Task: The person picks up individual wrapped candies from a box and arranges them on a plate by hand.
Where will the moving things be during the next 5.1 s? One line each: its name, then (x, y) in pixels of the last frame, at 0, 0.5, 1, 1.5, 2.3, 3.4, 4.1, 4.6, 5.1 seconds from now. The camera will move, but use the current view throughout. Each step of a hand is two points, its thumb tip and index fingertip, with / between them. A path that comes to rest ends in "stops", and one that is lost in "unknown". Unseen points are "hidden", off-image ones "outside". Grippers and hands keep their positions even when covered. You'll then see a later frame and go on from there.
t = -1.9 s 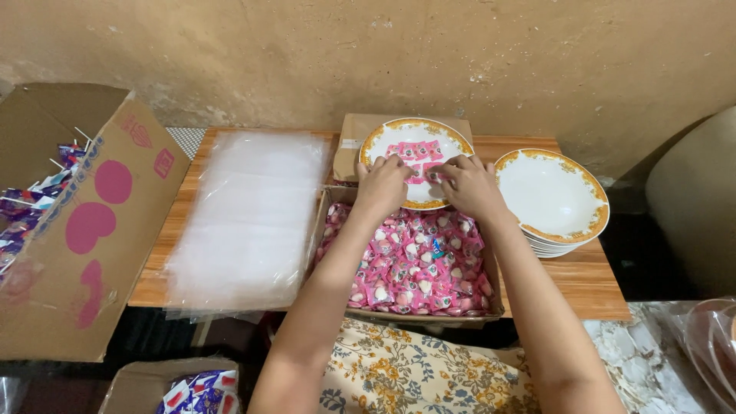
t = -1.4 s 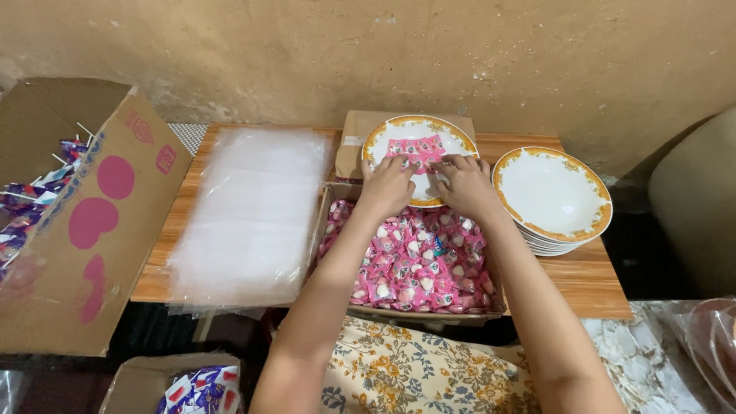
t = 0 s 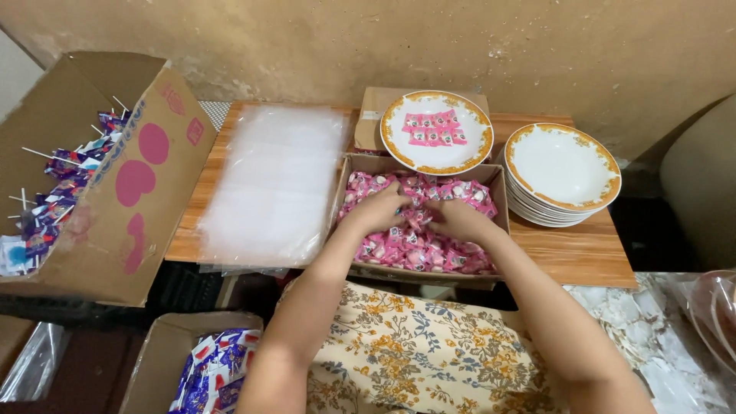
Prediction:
pink wrapped candy: hidden (411, 194) (421, 177) (406, 151) (398, 149) (400, 124) (397, 131) stops
pink wrapped candy: hidden (446, 200) (454, 198) (468, 193) (445, 162) (461, 123) (462, 129) stops
left hand: (402, 221)/(409, 211) (410, 209)/(415, 194) (414, 189)/(422, 164) (402, 161)/(408, 146) (395, 152)/(406, 143) (393, 134)/(401, 126) (384, 159)/(385, 159) (384, 246)/(391, 225) (388, 216)/(390, 210)
right hand: (433, 230)/(424, 212) (446, 219)/(441, 206) (454, 217)/(447, 178) (463, 208)/(462, 196) (454, 172)/(455, 168) (474, 134)/(463, 127) (464, 165)/(460, 159) (464, 239)/(463, 233) (450, 237)/(450, 230)

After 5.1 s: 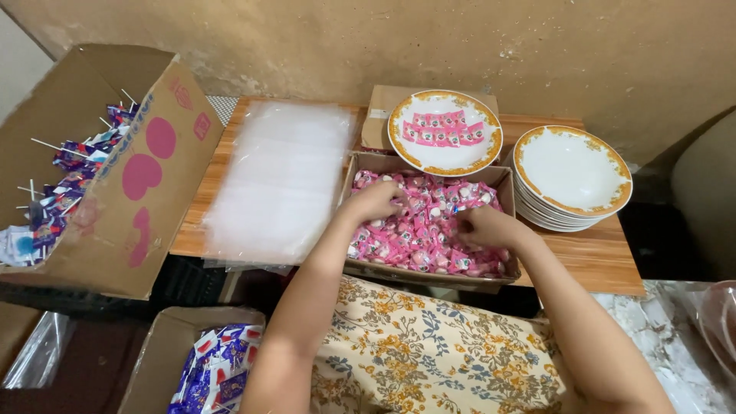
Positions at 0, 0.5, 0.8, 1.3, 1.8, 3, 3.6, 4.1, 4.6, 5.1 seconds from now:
pink wrapped candy: (401, 202) (416, 174) (402, 154) (407, 127) (420, 116) (413, 116) stops
pink wrapped candy: (458, 223) (462, 199) (455, 185) (484, 142) (477, 121) (473, 115) stops
pink wrapped candy: hidden hidden hidden hidden hidden hidden hidden hidden (417, 207) (423, 181)
pink wrapped candy: hidden hidden hidden hidden hidden hidden hidden hidden (451, 215) (462, 198)
left hand: (400, 218)/(402, 212) (407, 180)/(414, 165) (404, 164)/(408, 147) (408, 142)/(412, 124) (418, 123)/(420, 109) (398, 128)/(402, 119) (389, 236)/(394, 228) (404, 244)/(411, 226) (406, 223)/(421, 209) (414, 194)/(421, 164)
right hand: (463, 241)/(463, 234) (464, 214)/(460, 201) (460, 197)/(451, 184) (489, 163)/(489, 140) (483, 129)/(478, 118) (494, 128)/(489, 117) (468, 236)/(463, 223) (439, 254)/(432, 228) (453, 227)/(451, 216) (463, 214)/(463, 198)

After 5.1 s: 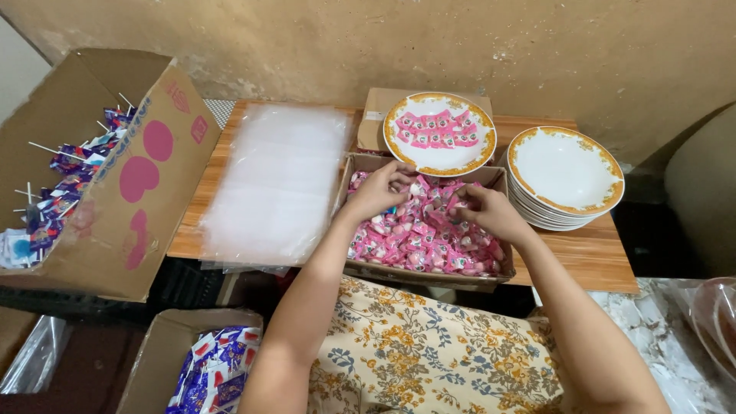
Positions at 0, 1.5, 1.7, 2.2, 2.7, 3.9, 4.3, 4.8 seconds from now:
pink wrapped candy: (416, 186) (412, 161) (410, 164) (413, 161) (427, 154) stops
pink wrapped candy: (455, 202) (461, 171) (464, 169) (450, 164) (440, 155) stops
pink wrapped candy: hidden hidden hidden hidden hidden hidden (411, 212) (410, 189)
pink wrapped candy: hidden hidden hidden hidden hidden hidden (439, 224) (448, 207)
left hand: (408, 199)/(414, 170) (406, 163)/(416, 162) (405, 163)/(414, 161) (409, 166)/(414, 162) (418, 164)/(423, 162) (396, 243)/(406, 226) (396, 226)/(407, 223) (407, 207)/(411, 196)
right hand: (456, 218)/(456, 202) (463, 184)/(474, 168) (462, 181)/(474, 164) (457, 170)/(455, 163) (449, 166)/(443, 158) (441, 248)/(437, 227) (446, 238)/(436, 226) (455, 219)/(452, 202)

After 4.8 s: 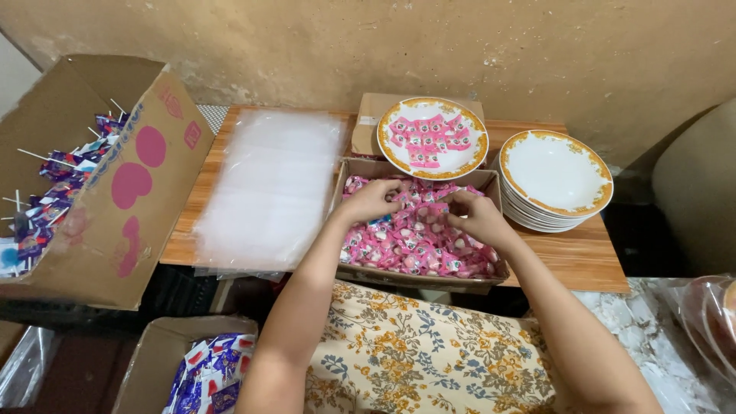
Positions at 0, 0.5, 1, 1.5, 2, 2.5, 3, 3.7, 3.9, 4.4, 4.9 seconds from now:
pink wrapped candy: (403, 192) (395, 172) (386, 165) (392, 156) (406, 158) stops
pink wrapped candy: (440, 209) (445, 198) (450, 175) (458, 165) (449, 164) stops
pink wrapped candy: hidden hidden hidden hidden hidden hidden hidden (411, 210) (407, 196) (396, 167) (394, 160)
pink wrapped candy: hidden hidden hidden hidden hidden hidden hidden (438, 226) (439, 225) (472, 186) (474, 169)
left hand: (400, 210)/(404, 199) (399, 180)/(392, 167) (385, 172)/(387, 163) (387, 165)/(394, 154) (400, 160)/(401, 157) (383, 165)/(385, 157) (403, 242)/(411, 228) (398, 228)/(413, 211) (403, 213)/(411, 199) (397, 175)/(401, 157) (393, 165)/(403, 155)
right hand: (448, 221)/(445, 204) (446, 207)/(445, 192) (455, 189)/(458, 170) (463, 179)/(459, 169) (452, 174)/(451, 168) (473, 174)/(475, 167) (454, 235)/(448, 231) (438, 242)/(436, 232) (442, 238)/(437, 228) (469, 190)/(467, 186) (468, 175)/(481, 162)

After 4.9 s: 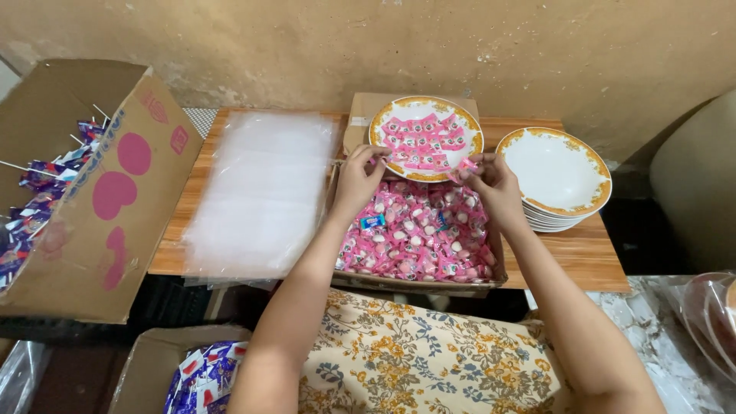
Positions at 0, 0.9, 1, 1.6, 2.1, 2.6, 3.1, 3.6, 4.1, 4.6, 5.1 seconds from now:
pink wrapped candy: (466, 168) (458, 159) (455, 158) (447, 160) stops
pink wrapped candy: hidden hidden hidden hidden hidden (394, 226) (391, 199) (388, 171) (379, 171) (381, 173) (399, 176)
pink wrapped candy: hidden hidden hidden hidden hidden (446, 228) (441, 214) (462, 176) (460, 160) (451, 161) hidden
left hand: (384, 165)/(394, 155) (386, 162)/(394, 151) (389, 164)/(398, 153) (377, 184)/(382, 177) (377, 246)/(392, 234) (377, 244)/(392, 236) (385, 212)/(400, 193) (382, 184)/(386, 158) (377, 182)/(384, 167) (380, 183)/(388, 162) (395, 181)/(390, 151)
right hand: (459, 174)/(473, 160) (468, 163)/(458, 157) (465, 163)/(454, 156) (466, 185)/(460, 187) (460, 242)/(450, 227) (457, 249)/(444, 231) (451, 236)/(450, 221) (456, 187)/(464, 173) (461, 166)/(463, 152) (451, 165)/(450, 162) (437, 176)/(428, 170)

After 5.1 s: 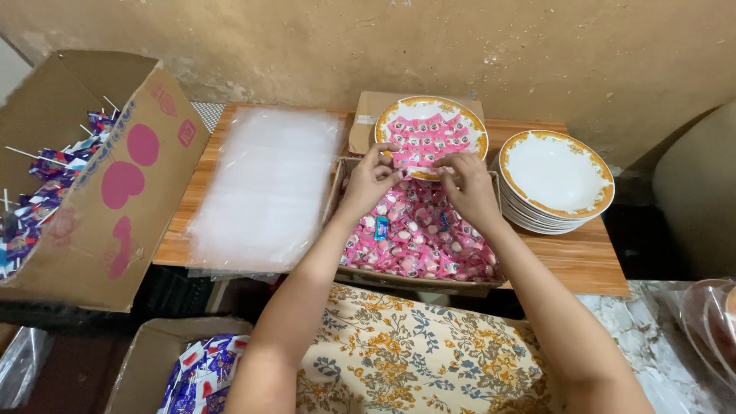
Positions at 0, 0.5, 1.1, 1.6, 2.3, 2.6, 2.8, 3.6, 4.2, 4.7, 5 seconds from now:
pink wrapped candy: (406, 174) (421, 176) (476, 154) (467, 148) (470, 145) (470, 145) (470, 145) (470, 145) (470, 145) hidden hidden
pink wrapped candy: hidden hidden hidden hidden hidden hidden (381, 209) (399, 176) (388, 155) (391, 128) (406, 117)
pink wrapped candy: hidden hidden hidden hidden hidden hidden (428, 229) (446, 185) (477, 166) (468, 134) (442, 116)
left hand: (402, 178)/(397, 149) (415, 190)/(411, 166) (379, 199)/(381, 189) (373, 213)/(377, 201) (366, 228)/(378, 208) (363, 226)/(376, 208) (372, 222)/(379, 212) (393, 181)/(399, 167) (391, 163)/(396, 156) (394, 135)/(397, 130) (402, 125)/(404, 122)
right hand: (444, 174)/(435, 168) (425, 186)/(430, 171) (480, 156)/(479, 148) (470, 157)/(471, 139) (466, 239)/(464, 225) (437, 248)/(437, 229) (434, 248)/(429, 238) (449, 199)/(452, 170) (480, 170)/(478, 161) (470, 142)/(465, 134) (449, 122)/(446, 119)

